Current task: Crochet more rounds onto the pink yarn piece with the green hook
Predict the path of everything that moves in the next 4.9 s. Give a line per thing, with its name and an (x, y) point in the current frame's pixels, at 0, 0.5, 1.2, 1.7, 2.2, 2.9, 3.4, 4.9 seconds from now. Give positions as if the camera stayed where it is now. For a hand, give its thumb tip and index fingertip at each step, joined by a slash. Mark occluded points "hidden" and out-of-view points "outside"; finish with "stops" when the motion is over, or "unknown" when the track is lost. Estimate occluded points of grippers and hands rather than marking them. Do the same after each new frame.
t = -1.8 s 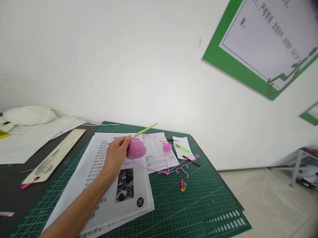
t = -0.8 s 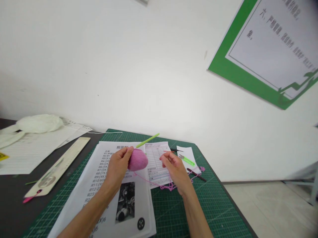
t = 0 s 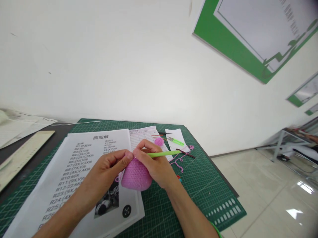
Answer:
green crochet hook: (158, 154) (162, 158) (163, 170) (166, 178) (165, 178) (165, 177) (164, 175) (165, 179)
left hand: (134, 154)/(136, 161) (138, 159)/(138, 140) (135, 165)/(124, 135) (135, 164)/(127, 136) (136, 165)/(126, 136) (133, 165)/(123, 138) stops
right hand: (133, 154)/(139, 160) (140, 149)/(151, 164) (139, 158)/(138, 166) (143, 156)/(149, 170) (142, 157)/(149, 170) (140, 159)/(141, 168) (138, 157)/(139, 167) (140, 158)/(148, 171)

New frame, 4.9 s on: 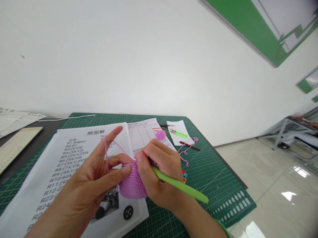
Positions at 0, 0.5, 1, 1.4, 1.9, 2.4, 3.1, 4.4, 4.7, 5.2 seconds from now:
pink crocheted piece: (133, 183) (132, 183) (133, 183) (133, 184) (132, 184) (135, 184) (133, 184) (140, 186) (139, 191) (137, 194)
green crochet hook: (171, 181) (171, 181) (171, 184) (172, 183) (172, 184) (175, 177) (175, 186) (189, 188) (187, 196) (188, 184)
left hand: (129, 164)/(117, 133) (131, 166)/(118, 133) (130, 165)/(118, 133) (128, 168)/(117, 133) (130, 165)/(118, 132) (130, 167)/(119, 133) (131, 167)/(119, 133) (137, 176)/(120, 129) (135, 175)/(118, 129) (140, 182)/(121, 129)
right hand: (138, 156)/(149, 172) (138, 156)/(147, 173) (137, 157)/(146, 172) (137, 157)/(146, 172) (137, 157)/(146, 172) (140, 155)/(143, 171) (143, 158)/(147, 175) (150, 167)/(147, 178) (151, 170)/(144, 180) (153, 176)/(146, 189)

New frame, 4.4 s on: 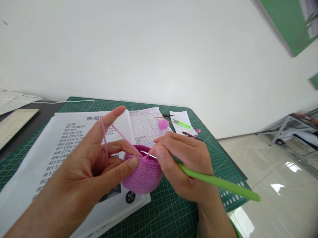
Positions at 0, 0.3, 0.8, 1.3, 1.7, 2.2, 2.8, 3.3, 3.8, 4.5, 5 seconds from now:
pink crocheted piece: (143, 172) (142, 177) (141, 179) (143, 174) (144, 171) (134, 149) (131, 171) (132, 176) (137, 180) (140, 178) (138, 176)
green crochet hook: (200, 176) (201, 184) (201, 171) (205, 177) (205, 176) (171, 184) (167, 194) (185, 191) (203, 190) (187, 184) (180, 181)
left hand: (140, 161)/(120, 111) (138, 160)/(119, 111) (144, 167)/(122, 111) stops
right hand: (155, 152)/(151, 164) (158, 155)/(149, 165) (159, 161)/(150, 175) (157, 160)/(165, 183) (158, 158)/(161, 178) (137, 152)/(142, 162) (126, 168)/(140, 166) (144, 165)/(139, 164) (153, 164)/(174, 186) (150, 152)/(161, 175) (145, 147)/(150, 163)

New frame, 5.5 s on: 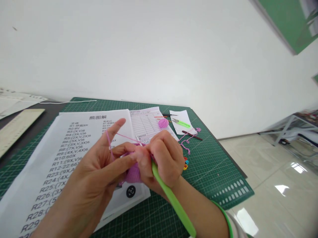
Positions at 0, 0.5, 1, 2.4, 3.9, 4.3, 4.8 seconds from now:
pink crocheted piece: (134, 169) (143, 185) (146, 192) (141, 165) (169, 147) (148, 162) (153, 162)
green crochet hook: (165, 188) (192, 189) (215, 175) (180, 183) (195, 131) (176, 143) (177, 139)
right hand: (141, 148)/(148, 163) (156, 153)/(172, 177) (172, 151)/(193, 175) (158, 152)/(148, 150) (171, 121)/(171, 135) (152, 130)/(152, 149) (154, 128)/(154, 146)

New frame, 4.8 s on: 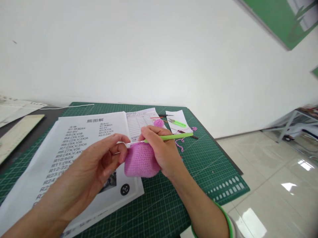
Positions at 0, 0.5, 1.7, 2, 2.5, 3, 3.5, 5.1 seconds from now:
pink crocheted piece: (142, 160) (140, 161) (136, 162) (135, 161) (130, 160) (132, 163) (134, 165) (134, 166)
green crochet hook: (165, 138) (165, 141) (169, 156) (165, 158) (159, 175) (164, 164) (167, 155) (178, 158)
left hand: (119, 139)/(125, 140) (103, 133)/(114, 122) (136, 152)/(128, 128) (134, 153)/(129, 129) (133, 149)/(127, 127) (132, 150)/(127, 131) (124, 145)/(124, 126) (136, 156)/(132, 133)
right hand: (143, 129)/(143, 145) (142, 130)/(141, 148) (139, 135)/(148, 153) (135, 137)/(141, 150) (136, 141)/(139, 156) (137, 140)/(136, 155) (133, 142)/(137, 154) (144, 151)/(152, 167)

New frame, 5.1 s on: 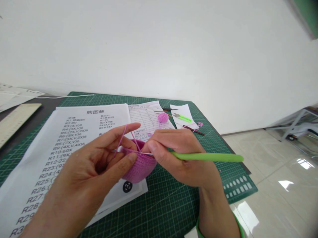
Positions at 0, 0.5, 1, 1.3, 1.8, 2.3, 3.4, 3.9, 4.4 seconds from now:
pink crocheted piece: (138, 164) (128, 155) (126, 166) (131, 168) (136, 171) (136, 169) (136, 177) (139, 177) (139, 172)
green crochet hook: (191, 157) (156, 187) (170, 191) (183, 185) (192, 181) (179, 175) (192, 184) (195, 154) (193, 174)
left hand: (140, 152)/(135, 126) (133, 146)/(123, 121) (127, 143)/(124, 121) (126, 144)/(122, 119) (133, 151)/(132, 125) (139, 149)/(132, 123) (128, 150)/(130, 126) (132, 154)/(132, 127) (134, 156)/(125, 122)
right hand: (150, 147)/(160, 166) (127, 150)/(132, 156) (136, 161)/(130, 160) (141, 155)/(149, 172) (147, 145)/(159, 166) (143, 138)/(154, 162) (148, 150)/(148, 169) (161, 139)/(162, 169) (145, 146)/(163, 167)

